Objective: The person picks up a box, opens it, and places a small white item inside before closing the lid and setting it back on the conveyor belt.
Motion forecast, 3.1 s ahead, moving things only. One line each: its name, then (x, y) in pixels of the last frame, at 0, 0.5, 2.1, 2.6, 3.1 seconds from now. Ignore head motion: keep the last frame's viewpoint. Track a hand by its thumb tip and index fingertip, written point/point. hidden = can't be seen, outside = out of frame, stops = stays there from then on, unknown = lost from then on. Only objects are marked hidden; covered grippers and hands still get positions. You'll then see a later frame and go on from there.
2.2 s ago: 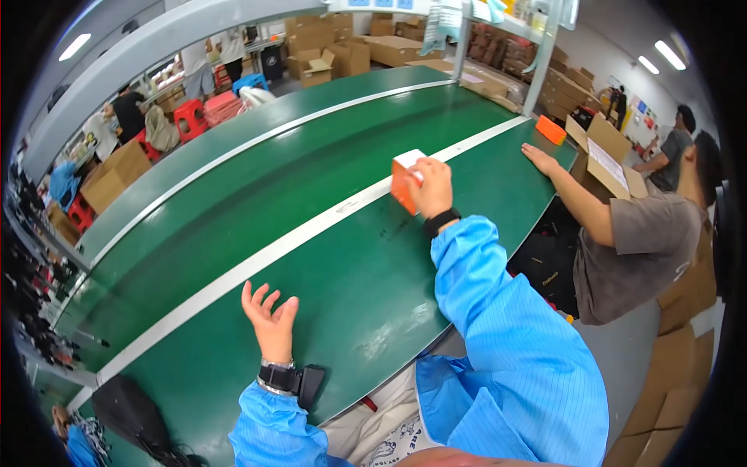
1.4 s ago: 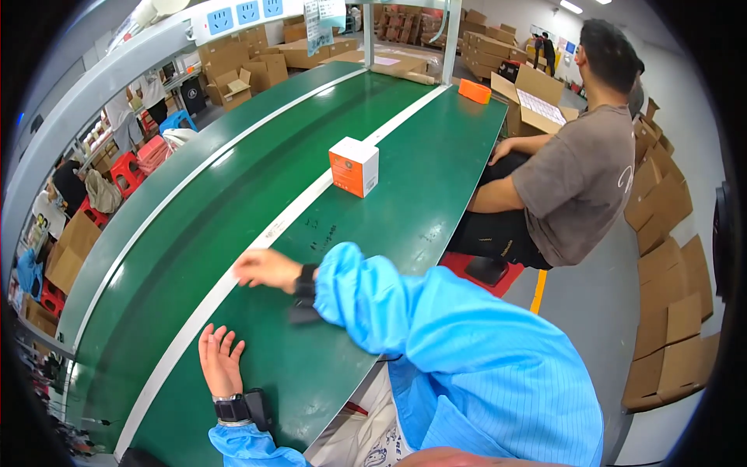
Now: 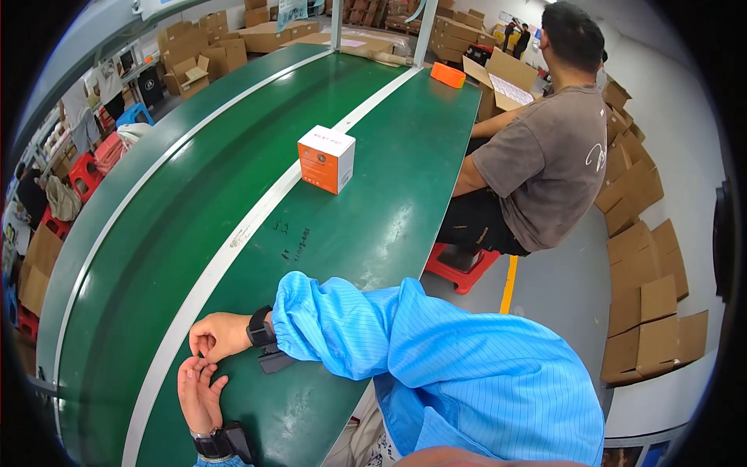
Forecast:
left hand: (187, 371)/(195, 357) (187, 371)/(195, 359) (207, 349)/(214, 343) stops
right hand: (209, 361)/(200, 353) (207, 366)/(201, 354) (219, 339)/(210, 333) stops

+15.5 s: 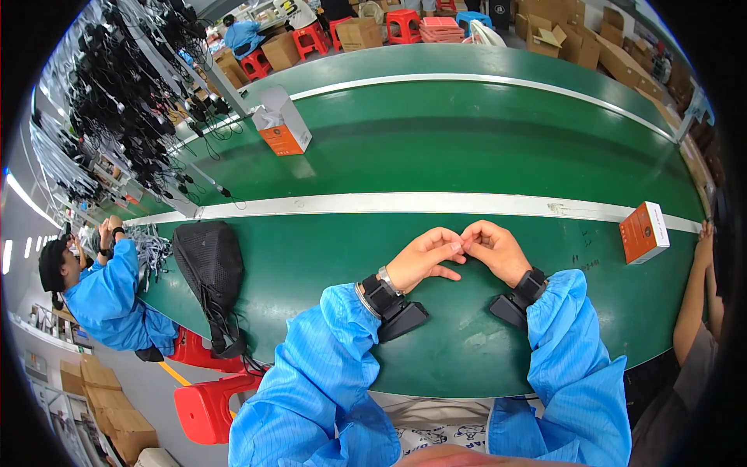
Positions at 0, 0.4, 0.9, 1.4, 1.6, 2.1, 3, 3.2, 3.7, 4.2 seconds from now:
orange and white product box: (284, 128) (284, 128) (295, 125) (407, 157) (455, 231) (485, 286) (450, 304) (451, 309) (465, 294) (613, 236)
left hand: (455, 245)/(462, 244) (311, 155)/(303, 151) (300, 127)/(276, 130) (391, 169)/(381, 149) (431, 243)/(424, 210) (456, 284)/(431, 244) (432, 274)/(454, 227) (441, 281)/(461, 237) (437, 251)/(445, 223) (367, 213)/(388, 213)
right hand: (465, 246)/(464, 240) (467, 247)/(465, 242) (481, 259)/(480, 253) (488, 229)/(486, 226) (491, 217)/(485, 212) (500, 297)/(484, 241) (465, 310)/(473, 280) (471, 313)/(477, 283) (484, 299)/(476, 280) (619, 223)/(626, 210)

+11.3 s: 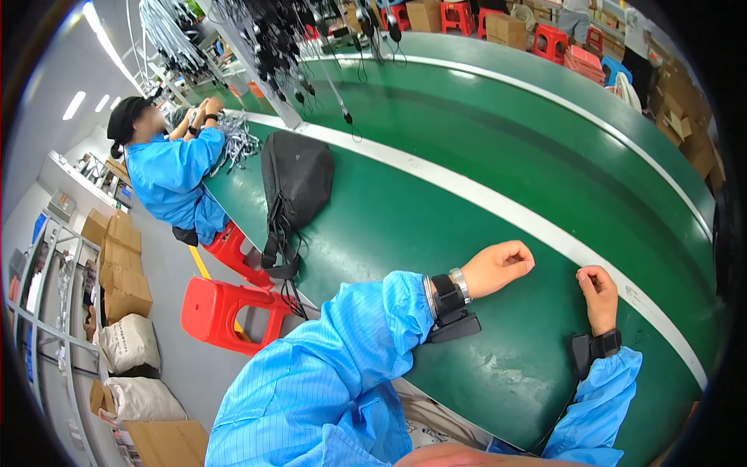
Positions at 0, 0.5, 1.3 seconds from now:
left hand: (529, 268)/(530, 267) (528, 266)/(527, 267) (496, 248)/(498, 251)
right hand: (583, 277)/(582, 276) (578, 276)/(578, 275) (557, 260)/(557, 259)

